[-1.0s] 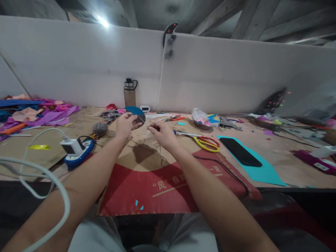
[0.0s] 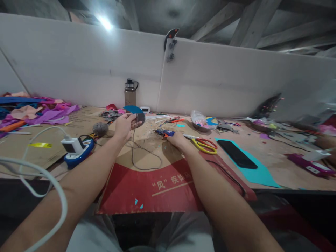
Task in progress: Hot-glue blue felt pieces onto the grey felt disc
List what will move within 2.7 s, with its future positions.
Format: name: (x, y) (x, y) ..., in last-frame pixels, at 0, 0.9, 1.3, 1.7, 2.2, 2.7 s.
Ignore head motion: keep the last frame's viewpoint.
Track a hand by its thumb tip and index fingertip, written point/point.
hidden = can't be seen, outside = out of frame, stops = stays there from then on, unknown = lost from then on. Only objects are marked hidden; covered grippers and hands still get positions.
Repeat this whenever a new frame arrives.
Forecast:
blue and grey crescent felt piece: (136, 114) (140, 118) stops
blue hot glue gun: (166, 133) (165, 119) stops
left hand: (136, 114)/(134, 115) (142, 118)/(139, 121) (145, 118)/(141, 119) (144, 118)/(142, 119) (143, 118)/(141, 119) (142, 118)/(140, 117)
right hand: (167, 138)/(168, 138) (161, 129)/(161, 121) (161, 129)/(160, 122) stops

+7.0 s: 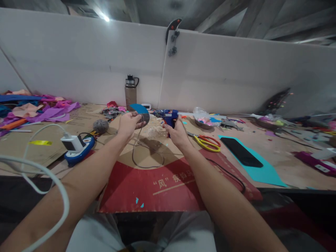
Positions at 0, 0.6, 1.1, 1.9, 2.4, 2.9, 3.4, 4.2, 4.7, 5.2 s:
blue and grey crescent felt piece: (142, 113) (144, 114) (147, 114) (151, 118) (152, 117) (152, 118) (152, 118) (153, 119) (156, 117) (157, 118)
blue hot glue gun: hidden (167, 132) (176, 132) stops
grey yarn strand: (141, 167) (140, 167) (150, 150) (158, 147) (159, 148) (160, 148) (160, 147) (156, 147) stops
left hand: (143, 115)/(140, 115) (143, 116)/(142, 115) (147, 117)/(145, 117) (151, 119)/(148, 119) (150, 119)/(149, 119) (150, 119)/(147, 119) (148, 119)/(150, 117) (154, 122)/(154, 120) (158, 122)/(159, 120) (155, 120)/(155, 121)

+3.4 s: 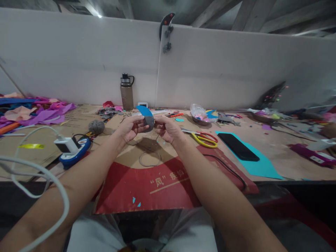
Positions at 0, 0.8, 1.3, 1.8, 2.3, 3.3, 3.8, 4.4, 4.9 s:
blue and grey crescent felt piece: (148, 117) (148, 117) (151, 116) (152, 117) (152, 117) (137, 108) (130, 103) (136, 109) (137, 111)
blue hot glue gun: (169, 130) (169, 130) (169, 130) (169, 130) (169, 130) (169, 130) (169, 130) (168, 118) (157, 110)
grey yarn strand: (156, 146) (152, 146) (153, 146) (153, 146) (153, 146) (154, 145) (142, 149) stops
left hand: (144, 118)/(145, 116) (149, 121)/(149, 119) (153, 120)/(154, 118) (151, 119)/(150, 120) (150, 118)/(149, 120) (133, 109)/(132, 109) (126, 107)/(124, 106) (132, 110)/(130, 112) (134, 112)/(132, 114)
right hand: (154, 118)/(157, 118) (149, 119)/(152, 119) (150, 119)/(152, 119) (150, 119)/(151, 120) (150, 118)/(151, 120) (148, 121)/(147, 125) (164, 122)/(167, 130) (169, 125)/(170, 125) (159, 122)/(162, 116)

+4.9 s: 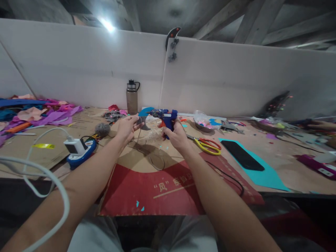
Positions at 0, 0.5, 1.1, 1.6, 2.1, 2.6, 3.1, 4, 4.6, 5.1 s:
blue and grey crescent felt piece: (143, 115) (145, 116) (146, 116) (146, 116) (146, 116) (144, 115) (144, 114) (147, 114) (148, 115) (153, 117)
blue hot glue gun: (169, 118) (165, 119) (163, 120) (163, 120) (163, 120) (165, 119) (165, 118) (171, 129) (174, 135) hidden
grey yarn strand: (149, 153) (148, 153) (148, 154) (148, 154) (149, 154) (148, 154) (149, 154) (147, 154) (157, 146) (158, 146)
left hand: (140, 116)/(138, 118) (143, 117)/(139, 120) (143, 116)/(142, 119) (142, 116)/(141, 118) (142, 116)/(141, 118) (141, 115)/(140, 117) (140, 115)/(139, 117) (143, 115)/(142, 117) (144, 116)/(143, 116) (148, 117)/(148, 118)
right hand: (164, 127)/(167, 121) (163, 129)/(163, 121) (161, 130)/(160, 124) (161, 130)/(161, 122) (160, 130)/(160, 121) (162, 129)/(163, 121) (163, 128)/(164, 120) unknown

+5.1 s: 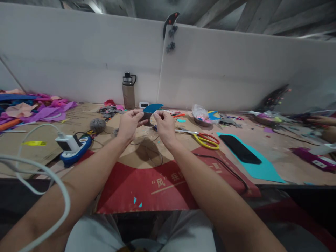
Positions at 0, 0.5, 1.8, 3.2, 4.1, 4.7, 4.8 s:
left hand: (145, 112)/(144, 113) (146, 112)/(145, 114) (146, 111)/(148, 111) (155, 122)/(150, 118) (150, 121)/(152, 118) (153, 120)/(154, 120) (153, 119)/(153, 119)

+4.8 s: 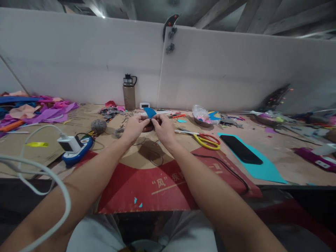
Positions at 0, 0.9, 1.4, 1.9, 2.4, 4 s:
blue and grey crescent felt piece: (151, 116) (144, 112) (136, 110) (137, 111) (139, 113) (140, 115)
blue hot glue gun: hidden (172, 129) (163, 131) (167, 123) (171, 113) (160, 116)
grey yarn strand: (150, 146) (156, 149) (150, 146) (149, 145) (150, 148) (152, 147)
left hand: (153, 120)/(153, 119) (143, 114)/(141, 115) (134, 111)/(134, 111) (135, 112)/(134, 112) (138, 115)/(137, 116) (140, 117)/(139, 119)
right hand: (153, 119)/(152, 121) (149, 125)/(146, 128) (163, 132)/(169, 132) (166, 128)/(169, 128) (164, 120)/(166, 118) (156, 125)/(157, 121)

